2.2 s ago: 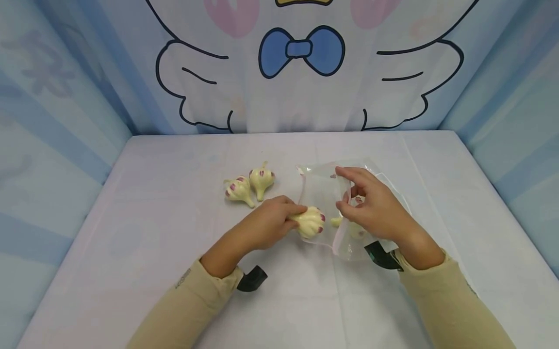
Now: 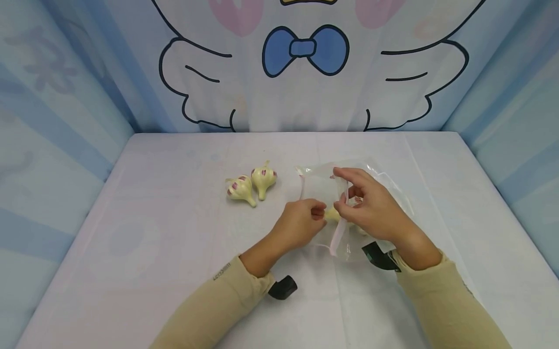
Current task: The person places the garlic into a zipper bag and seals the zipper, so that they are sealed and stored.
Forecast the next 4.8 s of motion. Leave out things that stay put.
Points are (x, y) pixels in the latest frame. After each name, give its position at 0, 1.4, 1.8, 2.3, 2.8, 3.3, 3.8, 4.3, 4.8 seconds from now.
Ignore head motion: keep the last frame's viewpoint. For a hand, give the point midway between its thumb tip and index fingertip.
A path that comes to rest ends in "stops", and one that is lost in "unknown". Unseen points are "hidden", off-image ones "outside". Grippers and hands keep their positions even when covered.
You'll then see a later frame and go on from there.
garlic bulb with purple marks: (241, 189) (241, 189) (241, 189) (241, 189) (244, 189) (244, 190) (239, 188) (259, 185) (271, 190)
left hand: (327, 214) (314, 208) (257, 190) (242, 185) (247, 188) (247, 187) (239, 187) (257, 188) (265, 190)

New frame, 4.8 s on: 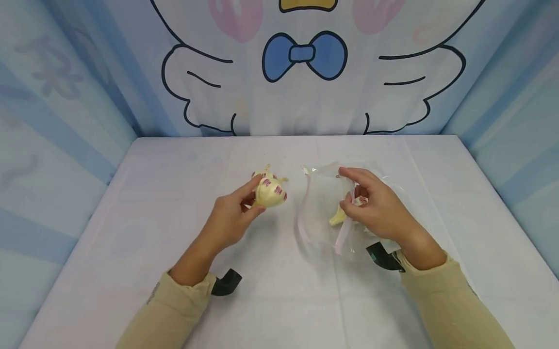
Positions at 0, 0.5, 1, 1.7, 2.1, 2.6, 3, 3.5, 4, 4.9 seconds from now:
garlic bulb with purple marks: (270, 192) (287, 205) (306, 215) (315, 216) (316, 216) (324, 216) (329, 218) (335, 218) (341, 220) (346, 223)
left hand: (264, 192) (276, 214) (293, 216) (300, 216) (301, 213) (310, 212) (314, 213) (321, 218) (325, 218) (328, 223)

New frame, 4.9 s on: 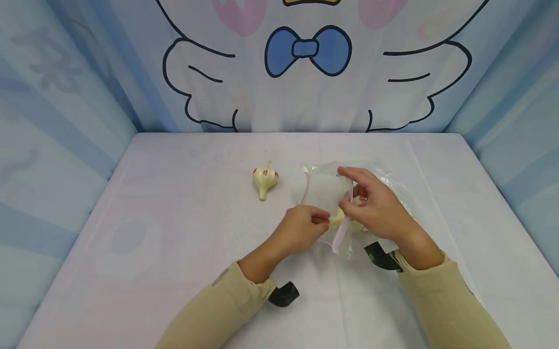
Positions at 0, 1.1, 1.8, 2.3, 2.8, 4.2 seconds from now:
garlic bulb with purple marks: (266, 178) (266, 178) (266, 178) (266, 178) (266, 177) (269, 198)
left hand: (330, 221) (338, 219) (311, 209) (276, 179) (270, 174) (269, 197)

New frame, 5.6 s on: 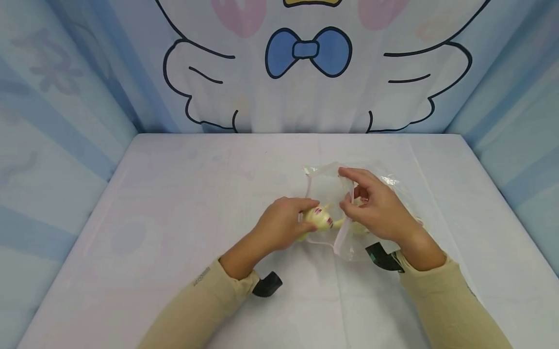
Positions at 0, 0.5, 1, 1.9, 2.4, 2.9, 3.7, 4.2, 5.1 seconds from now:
garlic bulb with purple marks: (318, 218) (327, 217) (333, 214) (339, 209) (342, 210) (340, 210) (341, 212) (339, 205) (327, 183)
clear zipper bag with red print: (359, 207) (359, 208) (359, 209) (359, 208) (360, 208) (360, 208) (363, 209) (364, 210) (335, 178)
left hand: (319, 216) (324, 215) (329, 210) (332, 213) (338, 215) (335, 211) (311, 165) (310, 163) (276, 155)
right hand: (340, 185) (340, 186) (339, 186) (339, 186) (339, 186) (339, 185) (337, 185) (342, 188) (355, 193)

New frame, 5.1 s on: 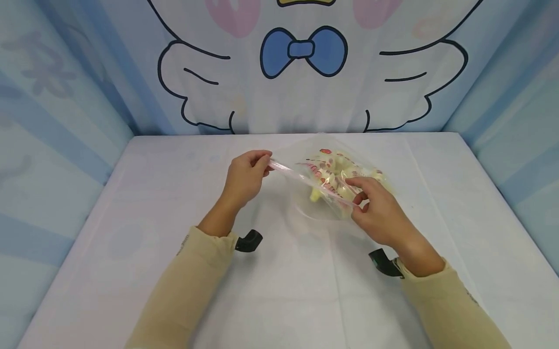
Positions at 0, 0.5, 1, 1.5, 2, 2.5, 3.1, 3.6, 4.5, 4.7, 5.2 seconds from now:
left hand: (272, 156) (262, 166) (266, 179) (271, 184) (273, 191) (280, 194) stops
right hand: (352, 193) (358, 194) (370, 193) (375, 193) (363, 190) (293, 200) (289, 200) (302, 199) (324, 202) (329, 203) (340, 206)

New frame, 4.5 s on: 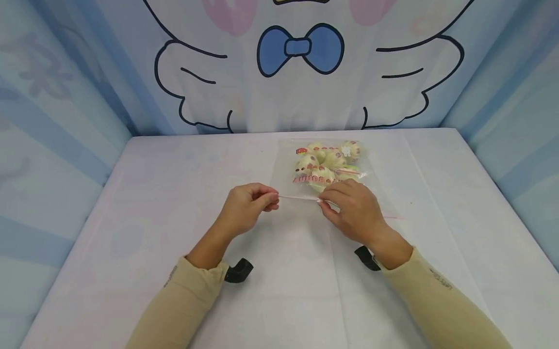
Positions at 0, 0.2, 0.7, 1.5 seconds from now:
right hand: (322, 200) (328, 201) (339, 203) (364, 206)

